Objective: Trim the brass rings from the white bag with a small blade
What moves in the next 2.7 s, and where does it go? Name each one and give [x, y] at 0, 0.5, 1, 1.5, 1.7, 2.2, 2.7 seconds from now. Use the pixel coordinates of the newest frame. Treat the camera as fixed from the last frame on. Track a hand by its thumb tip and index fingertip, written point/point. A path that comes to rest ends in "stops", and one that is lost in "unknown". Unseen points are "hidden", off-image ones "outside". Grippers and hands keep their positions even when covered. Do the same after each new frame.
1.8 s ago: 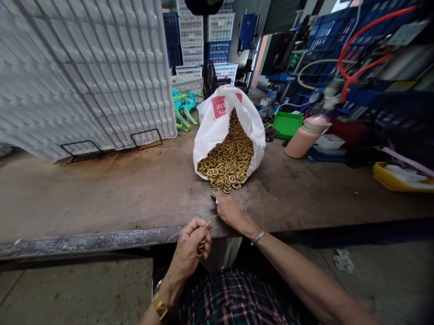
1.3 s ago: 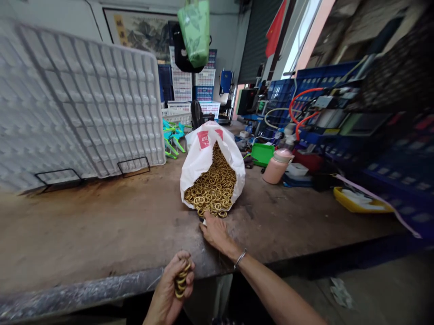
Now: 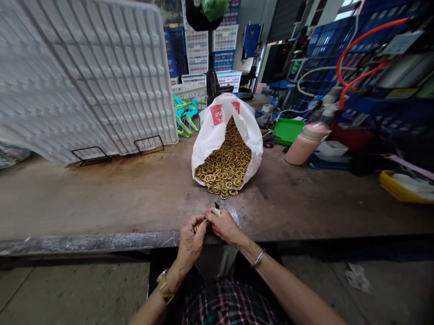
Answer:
small blade with white handle: [217, 209] [215, 210] [214, 210] [214, 211] [215, 212] [210, 222] [203, 225]
bunch of brass rings: [196, 229] [201, 237] [199, 234] [198, 234] [198, 235] [195, 236] [196, 239]
left hand: [208, 221]/[209, 219] [207, 220]/[207, 223] [205, 217]/[205, 221] [204, 218]/[204, 223] [204, 218]/[203, 224] [199, 220]/[199, 223] [200, 220]/[199, 226]
right hand: [204, 212]/[205, 217] [205, 210]/[208, 222] [204, 212]/[206, 222] [205, 213]/[208, 223] [205, 213]/[208, 224] [207, 222]/[204, 226] [207, 228]/[202, 226]

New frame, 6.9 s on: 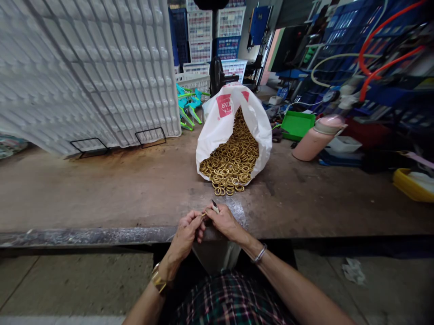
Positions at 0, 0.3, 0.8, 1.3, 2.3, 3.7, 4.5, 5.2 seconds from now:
small blade with white handle: [215, 207] [214, 208] [203, 219] [203, 220] [222, 191] hidden [213, 206] [206, 216]
brass ring: hidden hidden hidden hidden [218, 193] [203, 211] [203, 214] [200, 214]
right hand: [207, 210]/[205, 215] [208, 211]/[204, 216] [208, 221]/[204, 220] [210, 223]/[205, 219] [223, 192]/[221, 189] unknown

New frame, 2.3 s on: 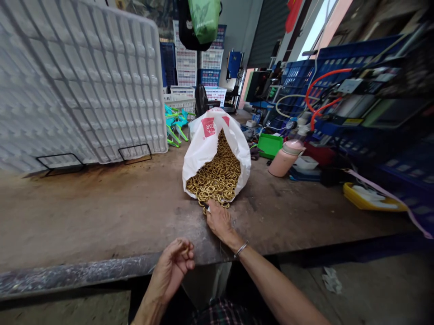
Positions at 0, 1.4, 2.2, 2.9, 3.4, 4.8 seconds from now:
small blade with white handle: [208, 209] hidden [200, 226] [192, 238] [192, 238] [204, 218]
brass ring: [205, 211] [190, 233] [190, 235] [187, 237] [188, 237] hidden
brass ring: hidden [203, 213] [203, 213] [203, 213] [203, 213] [200, 223]
left hand: [185, 241]/[186, 244] [189, 233]/[189, 236] [190, 236]/[190, 244] [186, 236]/[185, 242] stops

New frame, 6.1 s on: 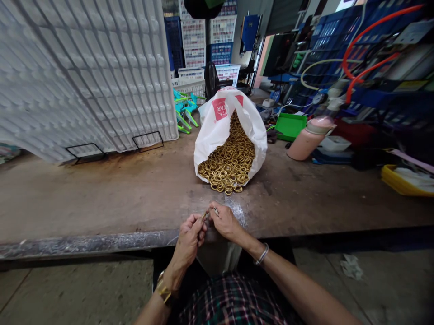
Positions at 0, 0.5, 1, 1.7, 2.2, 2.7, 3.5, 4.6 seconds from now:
small blade with white handle: [216, 211] [207, 221] [205, 219] [208, 221] [211, 204] [223, 172] [213, 205] [214, 207]
bunch of brass rings: hidden [200, 234] hidden hidden [200, 240] [194, 238] [198, 224] hidden
left hand: [203, 217]/[204, 224] [203, 216]/[203, 223] [202, 216]/[201, 223] [203, 219]/[204, 227] [204, 221]/[206, 231] [200, 221]/[201, 218] [202, 207]/[202, 210] [207, 212]/[206, 218]
right hand: [210, 211]/[207, 215] [213, 223]/[206, 220] [212, 222]/[207, 217] [213, 224]/[207, 219] [217, 209]/[213, 205] [222, 173]/[224, 169] [207, 204]/[204, 206] [209, 209]/[207, 212]

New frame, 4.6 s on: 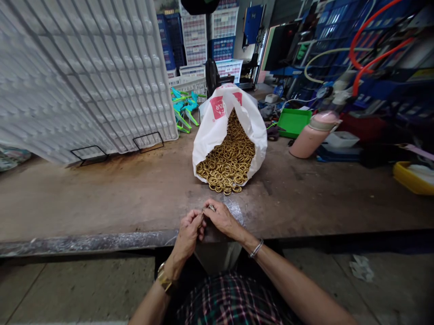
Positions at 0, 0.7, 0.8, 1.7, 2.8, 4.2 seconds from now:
small blade with white handle: [212, 208] [206, 217] [206, 217] [216, 182] [207, 209] [202, 221]
brass ring: [202, 212] [203, 214] [203, 214] [193, 217] hidden hidden
brass ring: hidden hidden hidden [211, 185] [197, 214] [197, 219]
left hand: [204, 213]/[203, 218] [203, 213]/[202, 218] [203, 214]/[203, 218] [192, 213]/[195, 217] [196, 214]/[198, 218] [195, 219]/[195, 225]
right hand: [206, 210]/[204, 213] [211, 220]/[206, 217] [211, 220]/[206, 216] [215, 184]/[216, 179] [198, 209]/[200, 213] [206, 225]/[200, 221]

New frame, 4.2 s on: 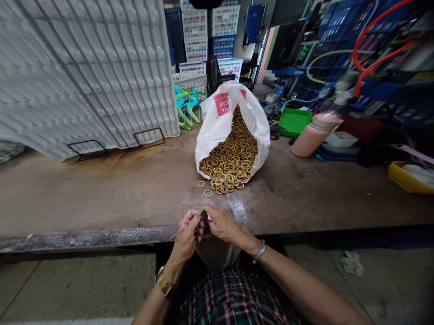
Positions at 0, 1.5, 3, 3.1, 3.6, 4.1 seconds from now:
small blade with white handle: [205, 217] [216, 201] [211, 206] [211, 206] [213, 206] [205, 215]
brass ring: [207, 193] [204, 204] [201, 214] stops
left hand: [200, 214]/[200, 220] [195, 208]/[195, 208] [201, 214]/[201, 220] stops
right hand: [209, 220]/[204, 217] [206, 200]/[207, 208] [203, 208]/[203, 214] [202, 208]/[203, 214] [207, 208]/[203, 212] [210, 220]/[204, 216]

